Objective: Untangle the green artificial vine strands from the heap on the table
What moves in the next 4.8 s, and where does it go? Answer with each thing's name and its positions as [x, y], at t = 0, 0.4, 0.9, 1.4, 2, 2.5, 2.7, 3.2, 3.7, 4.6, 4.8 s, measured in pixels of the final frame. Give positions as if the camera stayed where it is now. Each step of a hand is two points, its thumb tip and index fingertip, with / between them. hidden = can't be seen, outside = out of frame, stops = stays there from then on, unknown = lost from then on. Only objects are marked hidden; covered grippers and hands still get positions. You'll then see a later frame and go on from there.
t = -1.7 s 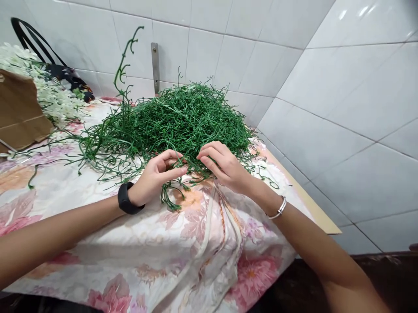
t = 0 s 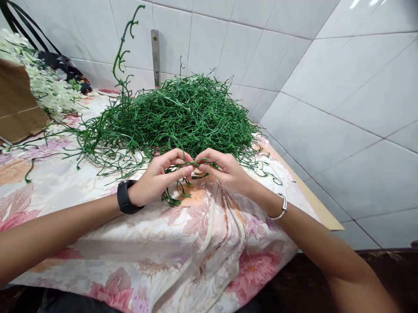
short green vine sprig: hidden hidden [210, 161] [305, 103] hidden hidden hidden hidden hidden hidden hidden
left hand: [194, 168]/[194, 163] [194, 167]/[194, 175] [194, 169]/[191, 182] [190, 167]/[187, 180] [189, 159]/[185, 155] [195, 169]/[186, 158] [193, 166]/[186, 157] [194, 167]/[191, 161] [199, 173]/[197, 168] [191, 168]/[197, 167] [189, 166]/[192, 167]
right hand: [200, 165]/[194, 163] [206, 159]/[204, 146] [214, 150]/[223, 143] [267, 124]/[289, 115] [203, 164]/[196, 153] [198, 170]/[197, 173] [205, 162]/[205, 167] [198, 169]/[197, 164] [200, 169]/[201, 166] [198, 168]/[200, 164] [200, 167]/[199, 163]

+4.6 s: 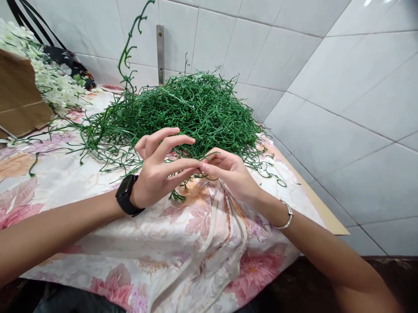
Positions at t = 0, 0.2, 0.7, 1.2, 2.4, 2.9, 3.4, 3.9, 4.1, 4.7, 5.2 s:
green artificial vine strand: [185, 179] [185, 178] [185, 177] [182, 173] [184, 179] [184, 181] [186, 179] [188, 183] [189, 182] [189, 185] [196, 177]
left hand: [195, 167]/[201, 166] [193, 165]/[196, 165] [188, 163]/[193, 164] [192, 155]/[190, 155] [195, 165]/[195, 165] [196, 167]/[197, 169] [198, 168]/[196, 166] [196, 174]/[194, 173] [196, 173]/[195, 174] [199, 183]/[188, 190] [196, 177]/[186, 188]
right hand: [202, 167]/[204, 163] [204, 166]/[203, 162] [209, 164]/[205, 162] [207, 162]/[197, 147] [201, 167]/[197, 165] [204, 167]/[200, 168] [203, 166]/[200, 166] [205, 169]/[204, 169] [202, 171]/[198, 168] [203, 173]/[200, 168] [205, 166]/[215, 160]

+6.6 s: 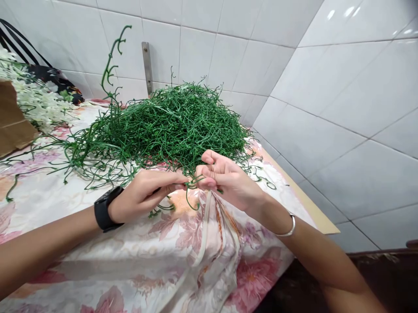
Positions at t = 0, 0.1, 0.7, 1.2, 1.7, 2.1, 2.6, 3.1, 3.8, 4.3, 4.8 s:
green artificial vine strand: [183, 188] [182, 187] [162, 184] [170, 183] [175, 187] [175, 187] [176, 186] [174, 190] [176, 192] stops
left hand: [177, 184]/[191, 183] [174, 186]/[190, 187] [172, 167]/[177, 155] [179, 174]/[187, 157] [179, 182]/[192, 160] [177, 180]/[193, 160] [176, 182]/[187, 166] [181, 186]/[192, 170] [180, 187]/[187, 180] [184, 185]/[183, 190] [186, 180]/[185, 184]
right hand: [199, 177]/[209, 164] [209, 172]/[218, 158] [209, 160]/[201, 157] [199, 168]/[197, 166] [193, 170]/[194, 171] [200, 168]/[193, 165] [195, 173]/[185, 171] [191, 182]/[188, 175] [193, 182]/[189, 177] [195, 179]/[187, 176] [195, 175]/[189, 173]

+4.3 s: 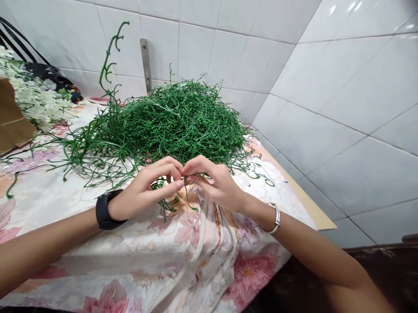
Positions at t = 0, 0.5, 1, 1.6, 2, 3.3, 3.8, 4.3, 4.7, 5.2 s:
green artificial vine strand: [176, 190] [173, 190] [171, 191] [171, 192] [175, 190] [161, 178] [167, 182] [177, 172] [178, 170] [178, 175]
left hand: [182, 181]/[182, 186] [184, 177]/[183, 180] [182, 174]/[182, 184] [181, 179]/[181, 182] [180, 180]/[183, 187] [168, 160]/[172, 133] [180, 180]/[183, 135] [181, 177]/[175, 165] [176, 172]/[174, 154] [177, 173]/[178, 164]
right hand: [193, 176]/[185, 172] [193, 172]/[187, 170] [186, 178]/[181, 171] [184, 183]/[177, 173] [191, 172]/[188, 162] [187, 178]/[181, 175] [179, 188]/[178, 186] [191, 177]/[194, 178] [191, 180]/[193, 183] [191, 181]/[196, 184]

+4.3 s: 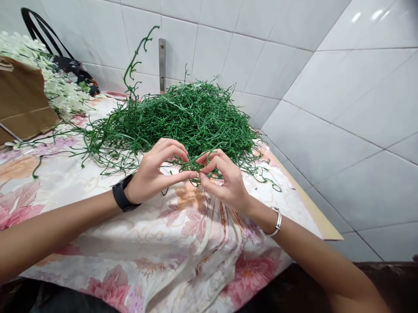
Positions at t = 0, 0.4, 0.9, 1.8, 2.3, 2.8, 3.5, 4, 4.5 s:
green artificial vine strand: [189, 169] [191, 167] [191, 171] [187, 176] [186, 176] [187, 178] [168, 171] [190, 173] [186, 176]
left hand: [194, 174]/[189, 162] [189, 169]/[189, 151] [190, 170]/[191, 161] [192, 171]/[193, 171] [192, 172]/[193, 175] [195, 176]/[192, 180] [195, 189]/[197, 177] [200, 177]/[197, 182] [199, 182]/[193, 191]
right hand: [203, 175]/[206, 176] [203, 177]/[204, 180] [203, 179]/[207, 181] [199, 173]/[196, 164] [200, 173]/[198, 157] [208, 172]/[201, 157] [206, 178]/[207, 170] [211, 173]/[211, 161] [210, 182]/[214, 164]

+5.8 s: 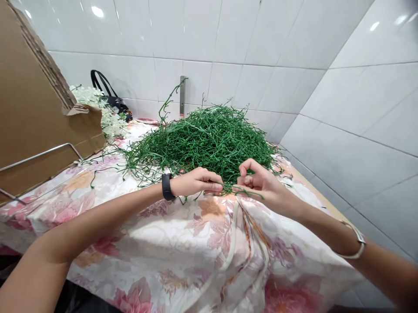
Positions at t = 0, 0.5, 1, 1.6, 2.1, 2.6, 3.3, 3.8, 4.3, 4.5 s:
green artificial vine strand: [202, 187] [180, 178] [189, 180] [188, 177] [192, 181] [208, 184] [213, 189] stops
short green vine sprig: [248, 192] [313, 166] [311, 145] hidden hidden hidden hidden hidden hidden hidden
left hand: [225, 189]/[217, 196] [199, 162]/[192, 171] [215, 156]/[214, 161] [206, 156]/[204, 155] [209, 166]/[208, 161] [217, 178]/[218, 173] [219, 183]/[216, 183] [215, 188]/[213, 187] [218, 183]/[212, 185] [219, 181]/[213, 185]
right hand: [237, 187]/[247, 177] [285, 171]/[303, 162] [306, 133]/[311, 124] [216, 176]/[215, 179] [223, 180]/[222, 180] [220, 181]/[222, 178] [222, 187]/[229, 191] [223, 186]/[229, 187] [219, 186]/[218, 184] [220, 186]/[217, 182]

